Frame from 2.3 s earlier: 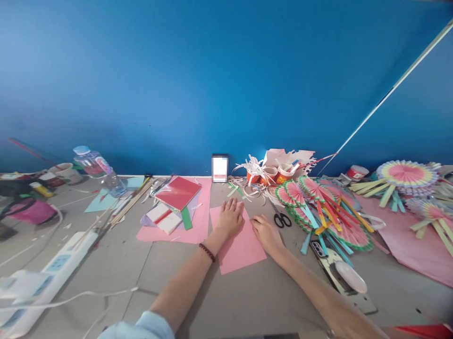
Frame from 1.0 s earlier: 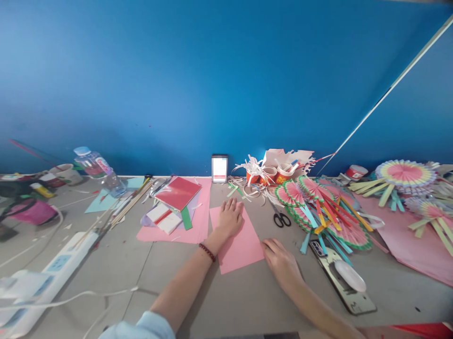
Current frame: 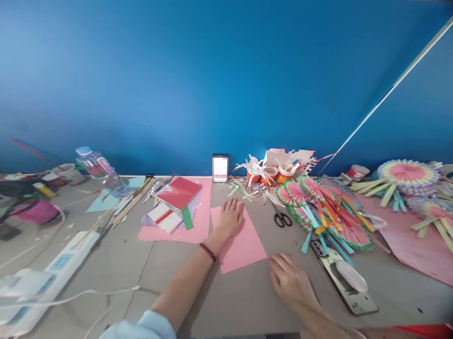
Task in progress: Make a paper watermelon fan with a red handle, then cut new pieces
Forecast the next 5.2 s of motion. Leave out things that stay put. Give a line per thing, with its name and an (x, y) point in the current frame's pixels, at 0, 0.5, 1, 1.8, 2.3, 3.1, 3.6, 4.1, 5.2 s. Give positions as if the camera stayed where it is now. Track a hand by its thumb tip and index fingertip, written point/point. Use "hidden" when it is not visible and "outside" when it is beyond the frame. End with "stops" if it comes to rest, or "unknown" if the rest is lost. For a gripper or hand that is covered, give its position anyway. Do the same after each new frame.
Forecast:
right hand: (275, 267)/(262, 268) (250, 209)/(245, 209) (245, 204)/(242, 205) (244, 205)/(242, 206) (244, 204)/(242, 206) (247, 209)/(244, 210) (247, 210)/(244, 212) (249, 213)/(246, 216) (255, 224)/(250, 227)

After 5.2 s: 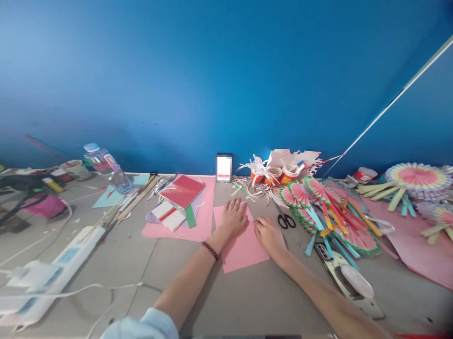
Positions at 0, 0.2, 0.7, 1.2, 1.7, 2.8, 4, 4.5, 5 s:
pink paper sheet: (242, 242) (242, 242) (242, 242) (242, 242) (242, 242) (241, 244) (238, 245) (243, 234) (249, 216)
right hand: (258, 225)/(253, 227) (259, 227)/(253, 228) (263, 235)/(256, 238) (268, 244)/(261, 245) (272, 254)/(264, 252) (268, 253)/(272, 250) (272, 249)/(269, 246) (255, 259)/(266, 232) (265, 229)/(258, 215)

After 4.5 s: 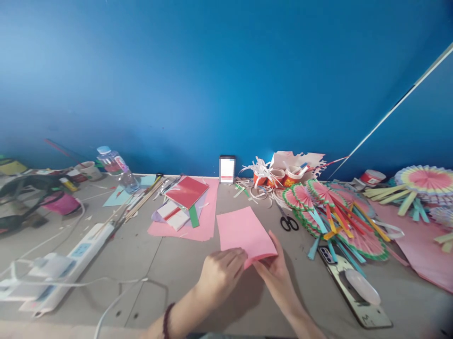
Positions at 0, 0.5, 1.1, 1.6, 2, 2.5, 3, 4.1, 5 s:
pink paper sheet: (245, 234) (251, 217) (242, 222) (242, 225) (241, 226) (241, 227) (239, 228) (240, 224) (240, 216)
left hand: (239, 261)/(248, 258) (242, 252)/(257, 241) (213, 247)/(225, 240) (234, 211)/(236, 206) (234, 208)/(236, 199) (234, 209)/(236, 199) (234, 209)/(236, 200) (235, 213)/(234, 201) (235, 212)/(235, 201)
right hand: (257, 260)/(268, 233) (267, 230)/(260, 216) (254, 254)/(246, 228) (248, 212)/(242, 203) (242, 208)/(238, 200) (241, 208)/(239, 200) (241, 209)/(240, 200) (243, 212)/(244, 201) (243, 212)/(246, 200)

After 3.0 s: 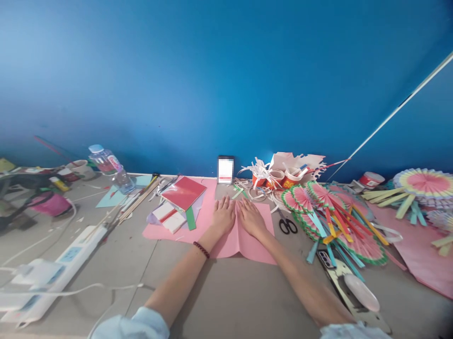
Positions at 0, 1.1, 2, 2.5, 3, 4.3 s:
pink paper sheet: (237, 230) (238, 225) (238, 218) (238, 217) (238, 220) (237, 215)

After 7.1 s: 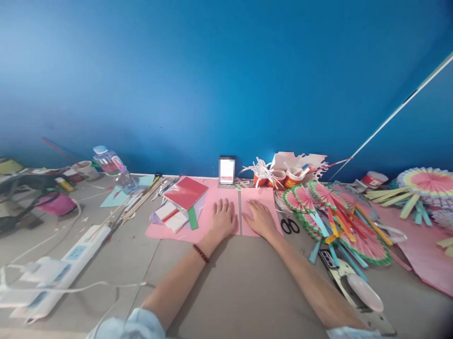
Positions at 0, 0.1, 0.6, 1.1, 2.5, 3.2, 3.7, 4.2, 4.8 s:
pink paper sheet: (214, 209) (215, 210) (220, 211) (221, 213) (256, 230) stops
pink paper sheet: (260, 209) (259, 210) (260, 214) (265, 209) (269, 180) (184, 172) (182, 183) (186, 186) (186, 186)
left hand: (235, 215)/(233, 203) (237, 216)/(234, 204) (244, 221)/(242, 212) (244, 221)/(242, 210) (242, 200)/(242, 198) (191, 189)/(185, 184) (197, 189)/(198, 190) (276, 230)/(277, 256) (308, 284)/(325, 330)
right hand: (246, 212)/(247, 201) (251, 207)/(251, 199) (269, 201)/(273, 191) (272, 192)/(272, 184) (292, 183)/(292, 178) (281, 183)/(279, 175) (272, 188)/(269, 182) (207, 231)/(198, 226) (196, 222)/(196, 227)

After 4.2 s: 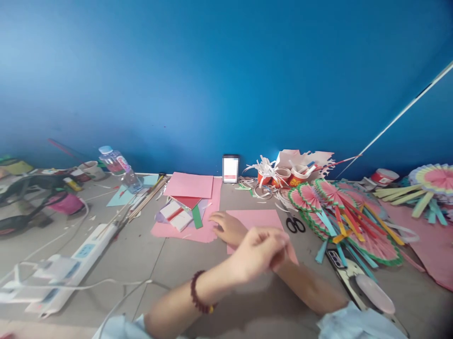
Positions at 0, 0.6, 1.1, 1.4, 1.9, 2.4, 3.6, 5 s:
green paper strip: (197, 217) (192, 215) (216, 215) (253, 219) (239, 225) (233, 218) (229, 218) (222, 213)
black-handled scissors: (293, 223) (293, 223) (293, 223) (292, 223) (292, 223) (291, 223) (252, 236) (243, 245)
left hand: (283, 230)/(283, 256) (317, 286)/(335, 334) (272, 243)/(280, 233) (252, 231)/(252, 216) (237, 224)/(234, 223) (229, 219)/(226, 219) (224, 215)/(220, 219) (218, 213)/(214, 215)
right hand: (211, 230)/(202, 225) (200, 222)/(200, 226) (239, 208)/(236, 208) (262, 207)/(260, 213) (284, 213)/(282, 213) (292, 223)/(295, 223) (248, 238)/(249, 239) (238, 249)/(242, 251)

